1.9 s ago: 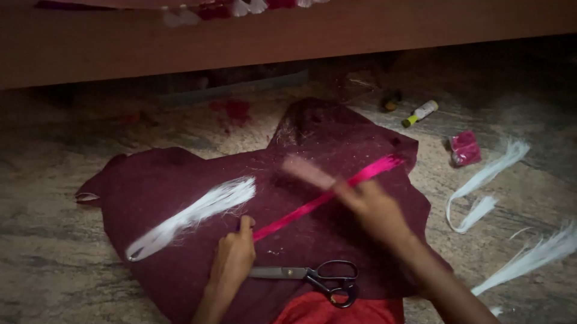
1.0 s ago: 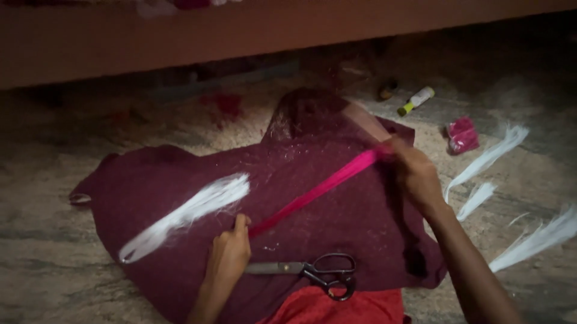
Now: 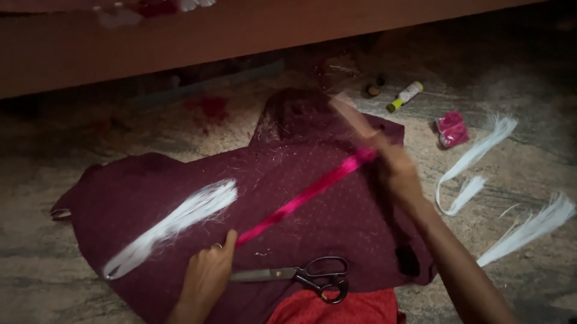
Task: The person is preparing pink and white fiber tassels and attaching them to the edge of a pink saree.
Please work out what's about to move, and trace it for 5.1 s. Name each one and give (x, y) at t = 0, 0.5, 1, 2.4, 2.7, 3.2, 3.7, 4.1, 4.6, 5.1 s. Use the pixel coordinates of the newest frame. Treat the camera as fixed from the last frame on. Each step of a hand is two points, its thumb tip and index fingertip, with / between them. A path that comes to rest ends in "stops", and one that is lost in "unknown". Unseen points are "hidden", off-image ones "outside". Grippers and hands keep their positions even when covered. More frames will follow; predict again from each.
peach plastic comb: (358, 123) (406, 112) (386, 115) (393, 202) (336, 271) stops
pink thread bundle: (305, 196) (307, 196) (309, 193) (299, 203) (292, 204) (209, 238) (201, 233) (185, 243) (187, 250) (183, 258)
left hand: (220, 249)/(227, 239) (221, 250)/(229, 238) (220, 249)/(228, 236) (216, 246)/(222, 240) (206, 239)/(212, 227) (83, 257)/(79, 245) (62, 274)/(54, 267) (286, 202)/(286, 189) (309, 221)/(309, 217) (263, 196)/(267, 191)
right hand: (393, 162)/(387, 139) (395, 152)/(403, 127) (386, 146)/(387, 123) (423, 207)/(416, 190) (311, 219)/(307, 191) (331, 212)/(325, 212) (316, 192)/(311, 193) (302, 203)/(295, 206) (321, 213)/(317, 217) (337, 297)/(325, 282)

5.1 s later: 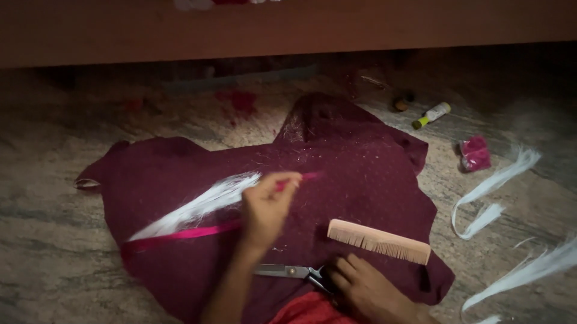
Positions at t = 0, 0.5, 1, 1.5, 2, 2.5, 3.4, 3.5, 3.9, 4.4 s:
pink thread bundle: (212, 230) (208, 211) (209, 211) (221, 195) (219, 207) (225, 199) (226, 201) (226, 201) (185, 217) (180, 219)
black-handled scissors: (310, 273) (317, 276) (341, 232) (304, 179) (316, 182) hidden hidden hidden hidden hidden
left hand: (293, 182)/(296, 177) (170, 112)/(171, 107) (213, 117)/(216, 117) (234, 129)/(237, 125) (231, 126)/(234, 123) (221, 132)/(222, 128) (234, 142)/(236, 141) (234, 142)/(237, 140) (265, 143)/(269, 141) (294, 170)/(298, 167)
right hand: (347, 289)/(336, 274) (343, 289)/(332, 262) (330, 256)/(341, 246) (304, 220)/(322, 211) (315, 212)/(330, 213) (379, 269)/(378, 261) (381, 96)/(381, 98) (385, 95)/(385, 98) (366, 116)/(362, 110) (329, 175)/(327, 171)

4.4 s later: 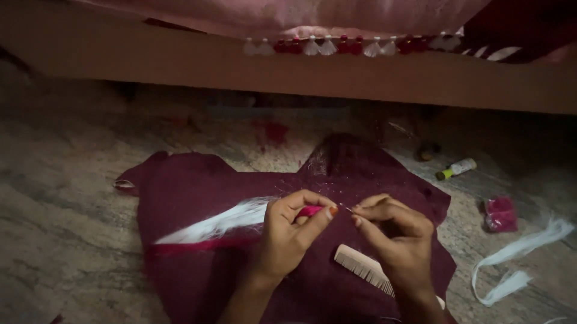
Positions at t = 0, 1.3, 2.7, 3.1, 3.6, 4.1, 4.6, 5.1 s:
pink thread bundle: (225, 243) (233, 264) (229, 255) (227, 258) (225, 259) (225, 258) (233, 252) (237, 247)
sewing needle: (348, 210) hidden hidden hidden hidden hidden hidden (335, 217)
left hand: (330, 212)/(334, 210) (330, 219)/(335, 221) (330, 223)/(331, 215) (317, 213)/(321, 214) (323, 212)/(318, 202) (341, 245)/(322, 225) (317, 227)/(316, 222) (325, 219)/(317, 209)
right hand: (360, 221)/(359, 217) (348, 234)/(346, 230) (346, 213)/(339, 216) (325, 222)/(319, 207) (330, 219)/(325, 214) (329, 222)/(324, 222) (336, 241)/(325, 239) (344, 228)/(336, 223)

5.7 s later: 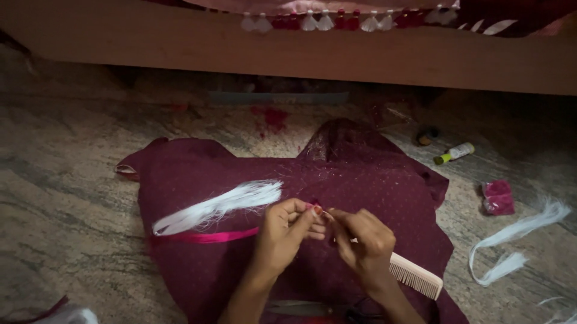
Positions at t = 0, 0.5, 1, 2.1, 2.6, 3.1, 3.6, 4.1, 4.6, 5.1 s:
pink thread bundle: (234, 236) (229, 240) (219, 241) (276, 186) (292, 134) (347, 171) (358, 152) (448, 121) (417, 121) (437, 144)
sewing needle: (327, 214) (314, 199) (310, 191) (311, 157) (325, 138) (365, 112) (411, 101) (475, 85) hidden hidden
left hand: (313, 211)/(320, 213) (301, 205)/(307, 209) (304, 201)/(296, 197) (301, 211)/(302, 223) (326, 223)/(327, 235) (328, 234)/(335, 248) (311, 200)/(319, 212) (341, 180)/(344, 181) (405, 130)/(410, 104) (426, 145)/(438, 136)
right hand: (335, 215)/(333, 210) (326, 202)/(323, 198) (321, 194)/(318, 189) (318, 160)/(328, 171) (331, 142)/(337, 158) (368, 113)/(374, 128) (411, 110)/(419, 104) (490, 94)/(481, 89) (447, 123)/(437, 115) (458, 135)/(452, 127)

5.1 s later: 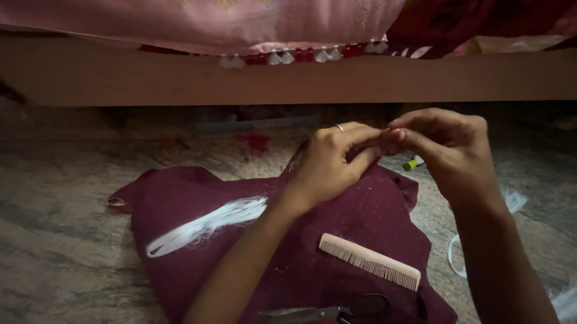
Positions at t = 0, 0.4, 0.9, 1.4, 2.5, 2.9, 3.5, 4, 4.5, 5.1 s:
peach plastic comb: (370, 261) (368, 259) (438, 201) (373, 206) (369, 195) (376, 191) (402, 180) (392, 189) (379, 186) (369, 221)
pink thread bundle: (383, 146) (379, 169) (399, 192) (383, 215) (374, 220) (366, 224) (363, 222) (359, 225) stops
left hand: (376, 148)/(384, 139) (415, 124)/(420, 119) (382, 215)/(386, 215) (350, 238)/(356, 241) (338, 242)/(345, 243) (330, 238)/(337, 238) (326, 233)/(331, 230) (322, 232)/(327, 228) stops
right hand: (396, 136)/(391, 130) (375, 264)/(385, 249) (430, 234)/(426, 229) (418, 214)/(412, 210) (412, 208)/(409, 205) (401, 209)/(398, 206) (412, 195)/(411, 184) (410, 209)/(410, 204) (404, 205)/(403, 191) (407, 230)/(398, 220)

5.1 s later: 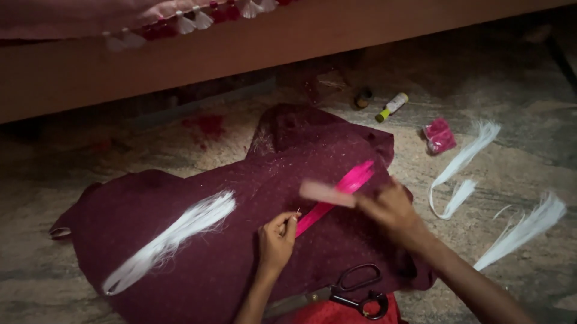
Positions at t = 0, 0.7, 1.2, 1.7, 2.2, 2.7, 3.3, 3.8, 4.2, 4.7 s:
peach plastic comb: (339, 197) (357, 201) (320, 264) stops
pink thread bundle: (332, 200) (330, 200) (301, 191) (192, 153) (189, 126) (181, 130) (171, 133) (158, 130) (184, 132) (177, 134)
sewing needle: (298, 212) (296, 214) hidden hidden hidden hidden (143, 52) (120, 34) hidden hidden
left hand: (293, 217)/(297, 213) (291, 219)/(294, 213) (269, 195)/(277, 187) (130, 70)/(117, 54) (151, 60)/(156, 57) (141, 64)/(149, 66) (136, 67)/(144, 68) (130, 65)/(139, 67) (124, 63)/(132, 64) (125, 63)/(133, 64)
right hand: (382, 194)/(372, 186) (398, 199)/(392, 191) (311, 199)/(310, 189) (201, 103)/(194, 96) (183, 89)/(180, 85) (178, 83)/(172, 77) (159, 80)/(153, 72) (143, 77)/(150, 64) (183, 86)/(180, 83) (174, 91)/(173, 92)

